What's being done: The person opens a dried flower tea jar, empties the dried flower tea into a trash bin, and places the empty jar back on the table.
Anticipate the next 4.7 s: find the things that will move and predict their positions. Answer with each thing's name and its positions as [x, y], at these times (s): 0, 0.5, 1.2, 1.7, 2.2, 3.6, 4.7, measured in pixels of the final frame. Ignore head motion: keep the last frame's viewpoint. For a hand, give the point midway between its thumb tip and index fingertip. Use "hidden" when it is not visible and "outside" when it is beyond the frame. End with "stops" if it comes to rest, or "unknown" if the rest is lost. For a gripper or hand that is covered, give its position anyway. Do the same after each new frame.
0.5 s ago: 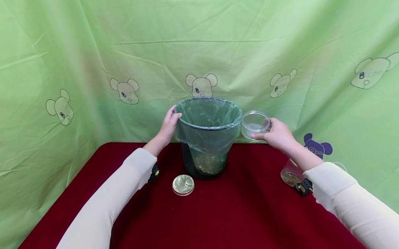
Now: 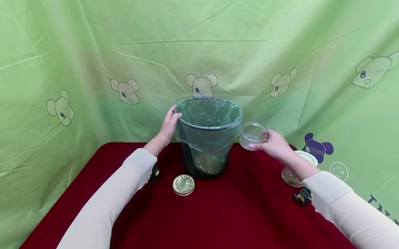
small clear plastic jar: [253, 136] [248, 150] [240, 167] [236, 176] [234, 178] stops
right hand: [259, 141] [254, 153] [248, 172] [244, 181] [241, 183] [241, 185] [269, 149]

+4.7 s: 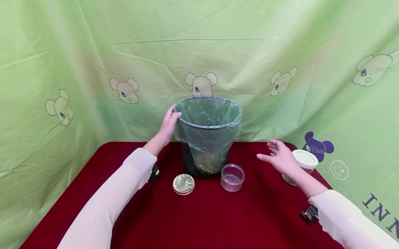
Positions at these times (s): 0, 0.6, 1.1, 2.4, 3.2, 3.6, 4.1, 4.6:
flower tea jar with white lid: [301, 167] [301, 167] [298, 169] [299, 168] [298, 169] [293, 171] [281, 176] [267, 182]
right hand: [269, 148] [306, 142] [317, 152] [303, 165] [303, 168] [298, 170] [287, 174] [273, 179]

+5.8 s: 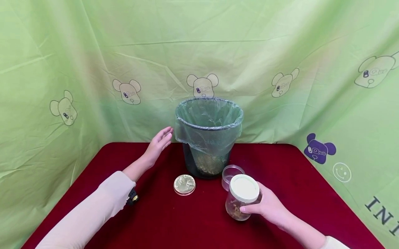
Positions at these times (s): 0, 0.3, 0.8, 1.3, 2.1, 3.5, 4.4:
flower tea jar with white lid: [242, 197] [232, 198] [214, 195] [208, 191] [204, 188] stops
left hand: [174, 131] [175, 139] [180, 152] [196, 168] [205, 179] [209, 182] [211, 182]
right hand: [248, 196] [237, 197] [218, 194] [211, 190] [208, 187] stops

